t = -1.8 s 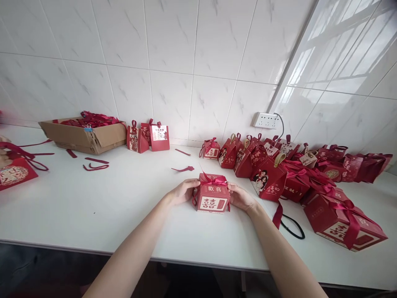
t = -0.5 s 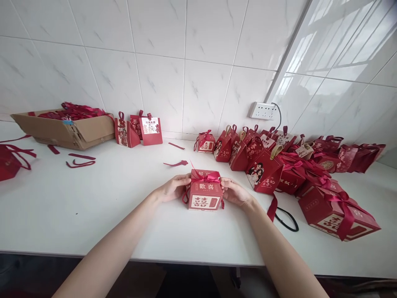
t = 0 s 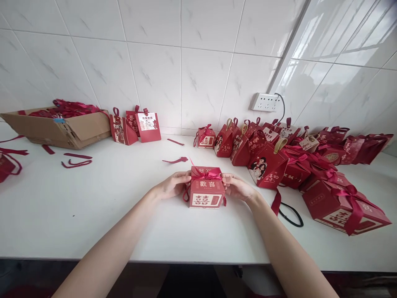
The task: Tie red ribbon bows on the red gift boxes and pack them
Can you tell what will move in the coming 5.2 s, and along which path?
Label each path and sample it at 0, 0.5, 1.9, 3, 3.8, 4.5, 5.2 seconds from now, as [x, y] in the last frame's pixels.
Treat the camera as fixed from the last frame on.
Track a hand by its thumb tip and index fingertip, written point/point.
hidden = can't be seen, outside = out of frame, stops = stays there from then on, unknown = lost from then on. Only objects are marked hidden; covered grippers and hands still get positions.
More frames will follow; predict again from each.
red hexagonal gift box with ribbon bow: [207, 189] [206, 189] [206, 192] [207, 191] [209, 197] [212, 194] [212, 194]
left hand: [193, 178]/[193, 181] [194, 178]/[192, 183] [212, 173]/[200, 159] [211, 176]/[205, 173] [217, 182]/[211, 178] [217, 178]/[209, 176] [197, 169]/[190, 186]
right hand: [221, 180]/[228, 185] [221, 181]/[228, 186] [201, 167]/[201, 171] [219, 157]/[220, 166] [215, 165]/[221, 172] [225, 190]/[232, 187] [226, 177]/[235, 191]

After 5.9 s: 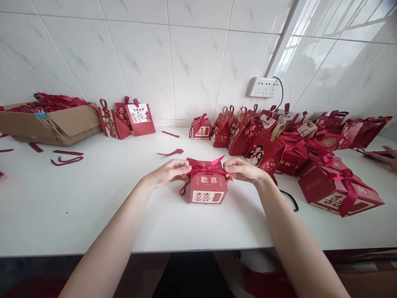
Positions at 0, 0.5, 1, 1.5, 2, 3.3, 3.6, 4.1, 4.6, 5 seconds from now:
red hexagonal gift box with ribbon bow: [208, 185] [207, 184] [207, 183] [209, 189] [207, 193] [212, 200] [212, 199] [212, 201] [213, 174] [217, 174]
left hand: [194, 167]/[184, 174] [191, 173]/[186, 178] [190, 160]/[188, 163] [200, 159]/[195, 166] [201, 172]/[193, 174] [194, 169]/[207, 166] [200, 160]/[215, 169] [200, 159]/[220, 177] [192, 159]/[197, 165] [197, 153]/[194, 151]
right hand: [224, 170]/[229, 175] [223, 171]/[227, 177] [221, 155]/[223, 161] [209, 156]/[216, 164] [203, 172]/[210, 171] [218, 152]/[219, 156] [225, 146]/[224, 152] [231, 151]/[222, 156] [247, 137]/[241, 141] [230, 147]/[227, 149]

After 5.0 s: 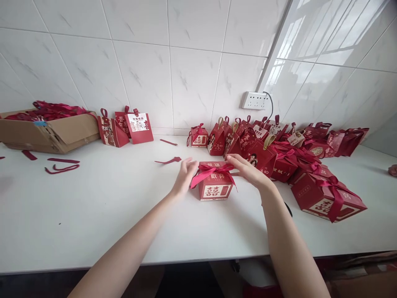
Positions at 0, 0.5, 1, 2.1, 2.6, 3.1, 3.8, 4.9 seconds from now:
left hand: [195, 161]/[192, 159] [218, 189]/[207, 163] [206, 190]/[196, 156] unknown
right hand: [226, 156]/[223, 157] [227, 195]/[221, 158] [226, 192]/[230, 155] unknown

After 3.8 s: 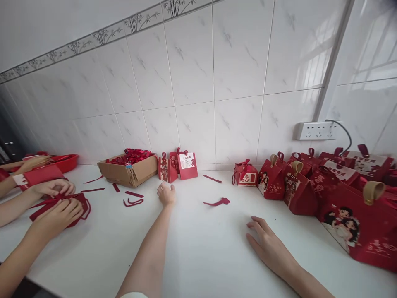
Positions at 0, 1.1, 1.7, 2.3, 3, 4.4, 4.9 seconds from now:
red triangular gift box with couple picture and red loop: [167, 170] hidden [251, 229] [268, 242] [271, 252] [284, 267] [288, 269]
right hand: [250, 232]/[247, 229] [258, 218]/[250, 216] [255, 238]/[256, 215] [277, 217]/[280, 219] [272, 224]/[273, 225] [276, 230]/[267, 222] [278, 233]/[274, 231]

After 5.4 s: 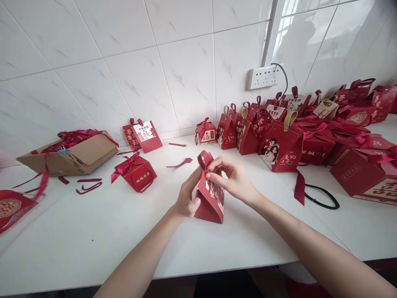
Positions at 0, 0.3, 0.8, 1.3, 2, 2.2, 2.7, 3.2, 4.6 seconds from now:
right hand: [206, 174]/[209, 173] [209, 173]/[212, 172] [214, 173]/[214, 177] [213, 174]/[216, 174] [215, 171]/[215, 175] [215, 171]/[215, 176] [210, 172]/[210, 172] [212, 170]/[210, 174] [212, 169]/[210, 169]

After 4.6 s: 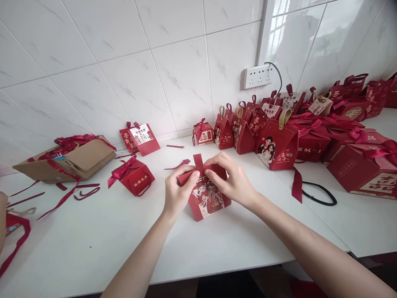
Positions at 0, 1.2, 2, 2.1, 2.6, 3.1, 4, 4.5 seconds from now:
left hand: [198, 171]/[198, 173] [199, 171]/[199, 173] [200, 173]/[201, 171] [201, 173]/[200, 170] [201, 174]/[203, 177] [202, 173]/[202, 176] [203, 174]/[202, 179] [201, 174]/[200, 182]

